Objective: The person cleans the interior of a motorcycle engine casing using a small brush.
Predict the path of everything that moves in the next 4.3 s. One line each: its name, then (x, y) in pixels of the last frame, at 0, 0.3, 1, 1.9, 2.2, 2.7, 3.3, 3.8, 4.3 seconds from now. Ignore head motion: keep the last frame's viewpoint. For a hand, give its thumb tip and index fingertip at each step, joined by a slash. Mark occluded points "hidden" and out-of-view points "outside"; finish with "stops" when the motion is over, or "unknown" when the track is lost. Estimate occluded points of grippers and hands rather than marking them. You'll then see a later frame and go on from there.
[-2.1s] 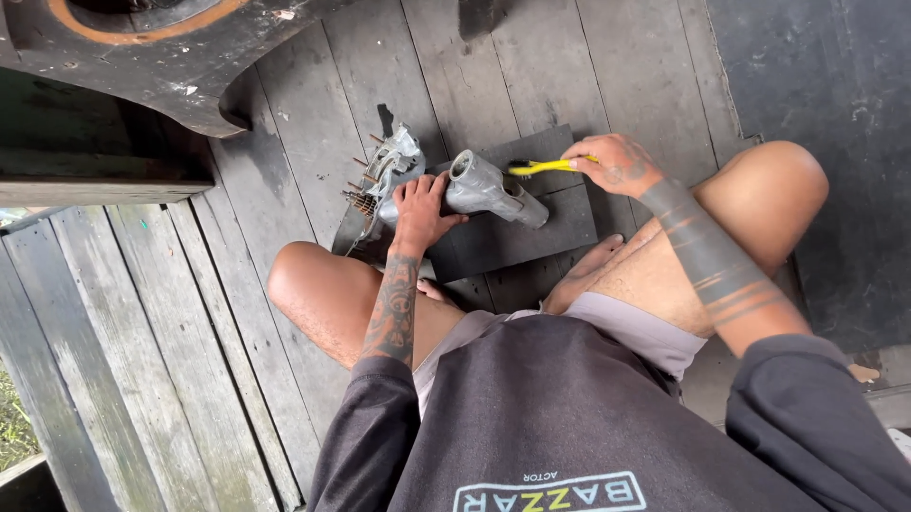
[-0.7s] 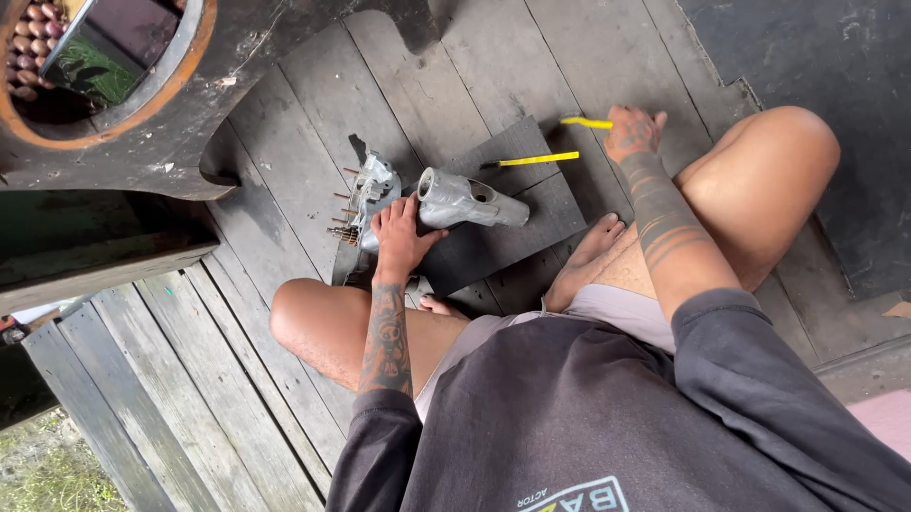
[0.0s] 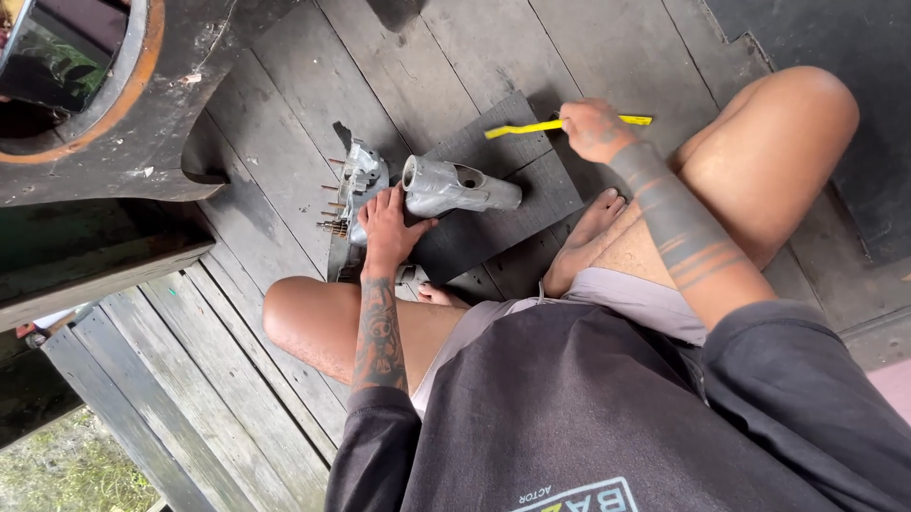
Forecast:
yellow-handled wire brush: (541, 127) (500, 158) (491, 172) (489, 187) (502, 161) (492, 156) (490, 154) (478, 169) (467, 158)
left hand: (440, 225)/(403, 183) (442, 227)/(405, 186) (438, 228)/(407, 188) (436, 226)/(403, 184) (436, 222)/(401, 182) (436, 221)/(399, 182) (432, 223)/(397, 183) (425, 221)/(389, 181) (420, 221)/(387, 185)
right hand: (565, 121)/(565, 126) (522, 144)/(535, 154) (505, 161)/(522, 164) (508, 164)/(524, 167) (518, 147)/(537, 156) (507, 143)/(519, 139) (517, 142)/(522, 138) (494, 164)/(501, 161) (487, 148)/(492, 143)

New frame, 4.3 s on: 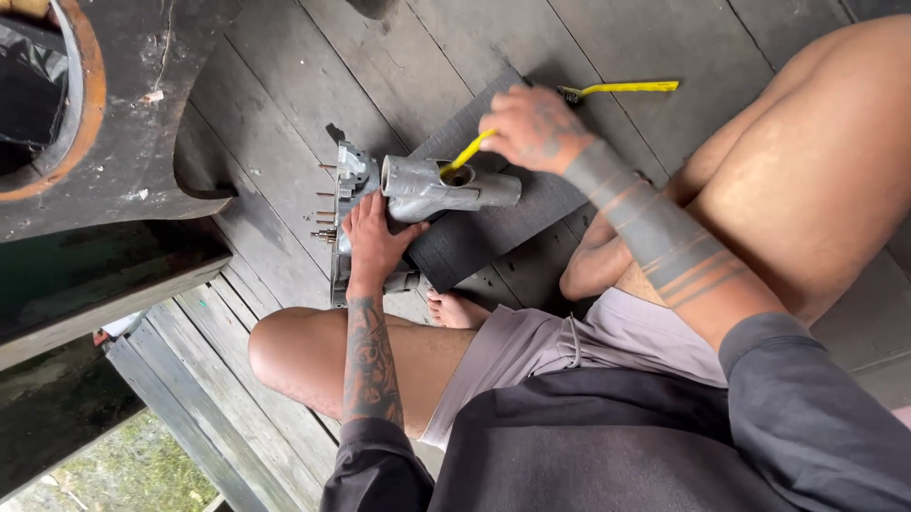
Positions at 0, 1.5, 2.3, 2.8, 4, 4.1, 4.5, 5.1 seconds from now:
yellow-handled wire brush: (471, 149) (477, 142) (469, 173) (476, 157) (485, 146) (497, 131) (498, 128) (463, 156)
right hand: (485, 142)/(491, 135) (496, 138)/(494, 126) (474, 179)/(467, 174) (485, 166)/(480, 153) (503, 145)/(499, 138) (540, 110)/(521, 109) (521, 107)/(526, 105) (470, 156)/(466, 160)

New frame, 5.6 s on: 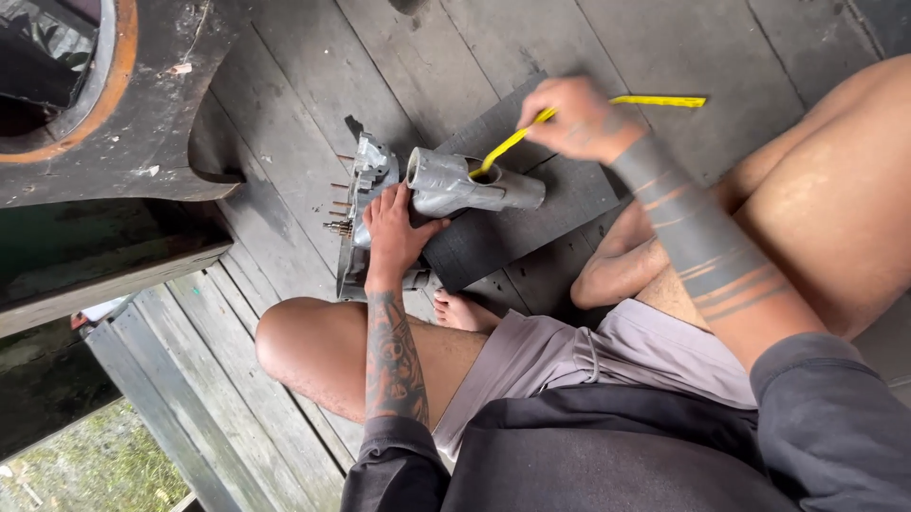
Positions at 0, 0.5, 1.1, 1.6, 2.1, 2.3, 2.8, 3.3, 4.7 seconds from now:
yellow-handled wire brush: (512, 139) (506, 149) (547, 96) (499, 155) (483, 168) (506, 144) (524, 121) (494, 165) (547, 89)
left hand: (446, 223)/(408, 182) (442, 224)/(404, 188) (444, 222)/(404, 186) (446, 225)/(405, 185) (446, 225)/(403, 188) (439, 224)/(402, 187) (441, 226)/(401, 186) (449, 228)/(410, 188) (514, 190)/(479, 137)
right hand: (531, 135)/(527, 127) (525, 152)/(523, 142) (574, 86)/(571, 73) (504, 157)/(506, 149) (491, 164)/(489, 165) (537, 128)/(530, 129) (557, 103)/(548, 101) (507, 157)/(506, 156) (585, 85)/(578, 82)

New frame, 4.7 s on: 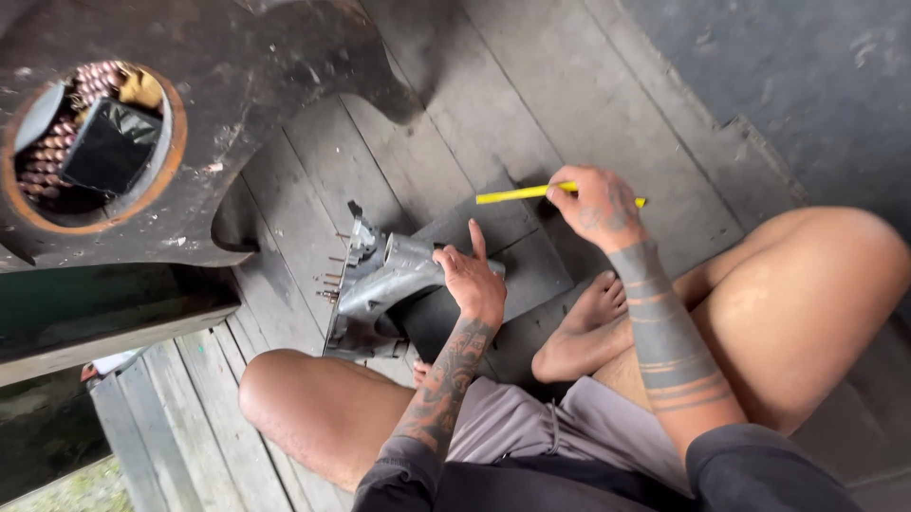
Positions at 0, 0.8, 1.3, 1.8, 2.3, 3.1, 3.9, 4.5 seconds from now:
yellow-handled wire brush: (641, 202) (641, 202) (641, 202) (641, 202) (641, 202) (641, 202) (590, 218) (447, 279)
yellow-handled wire brush: (527, 192) (542, 183) (541, 188) (546, 185) (551, 187) (584, 188) (611, 168) (611, 168)
grey metal engine casing: (391, 279) (382, 274) (384, 275) (384, 275) (386, 274) (370, 303) (390, 290) (389, 288)
left hand: (496, 272)/(468, 223) (489, 255)/(450, 221) (515, 226)/(455, 220) (474, 254)/(449, 228) (462, 256)/(457, 223) (443, 278)/(440, 248) (416, 312)/(389, 269) (431, 302)/(398, 262)
right hand: (555, 193)/(551, 190) (567, 189)/(565, 184) (564, 194)/(562, 190) (569, 192)/(569, 187) (573, 194)/(572, 189) (609, 196)/(609, 202) (620, 216)/(627, 207) (499, 253)/(494, 243)

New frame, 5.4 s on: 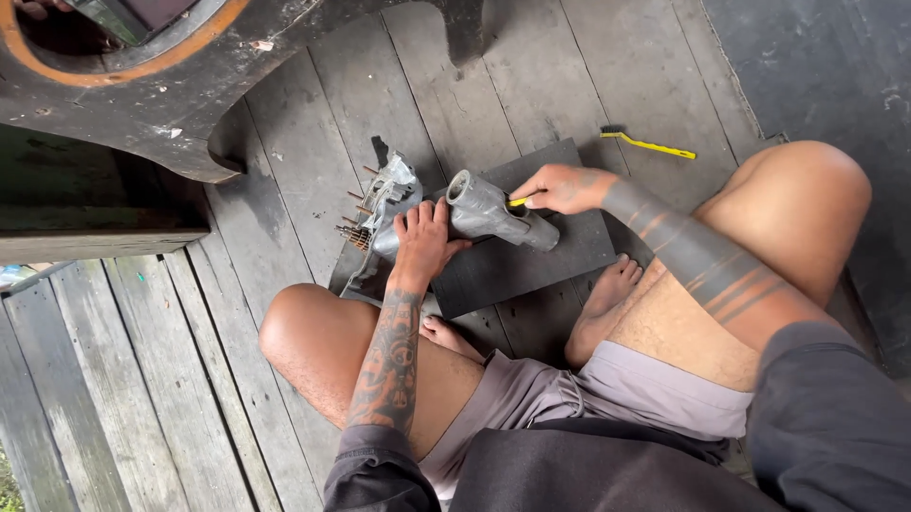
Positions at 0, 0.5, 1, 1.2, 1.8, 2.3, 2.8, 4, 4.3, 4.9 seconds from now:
yellow-handled wire brush: (524, 201) (558, 182) (569, 174) (574, 178) (563, 175) (564, 177) (581, 174) (544, 183) (529, 199) (509, 207)
right hand: (529, 202)/(511, 203) (566, 187)/(547, 185) (552, 190)/(532, 188) (552, 198)/(532, 194) (544, 199)/(525, 198) (536, 204)/(518, 202) (554, 198)/(536, 197) (546, 188)/(529, 184) (530, 206)/(511, 201) (506, 212)/(491, 207)

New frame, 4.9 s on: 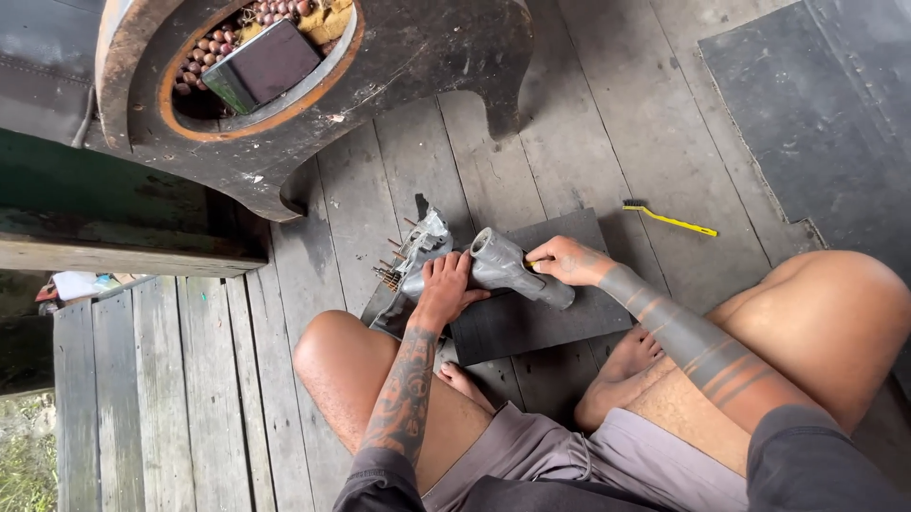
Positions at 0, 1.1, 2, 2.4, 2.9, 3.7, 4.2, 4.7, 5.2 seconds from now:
yellow-handled wire brush: (531, 263) (534, 259) (563, 252) (559, 254) (553, 253) (542, 262) (549, 265) (572, 251) (564, 252)
right hand: (535, 267)/(521, 261) (537, 261)/(522, 257) (573, 255)/(556, 250) (576, 260)/(556, 252) (566, 259)/(548, 251) (546, 270)/(533, 260) (556, 270)/(538, 260) (595, 256)/(574, 249) (567, 259)/(551, 251)

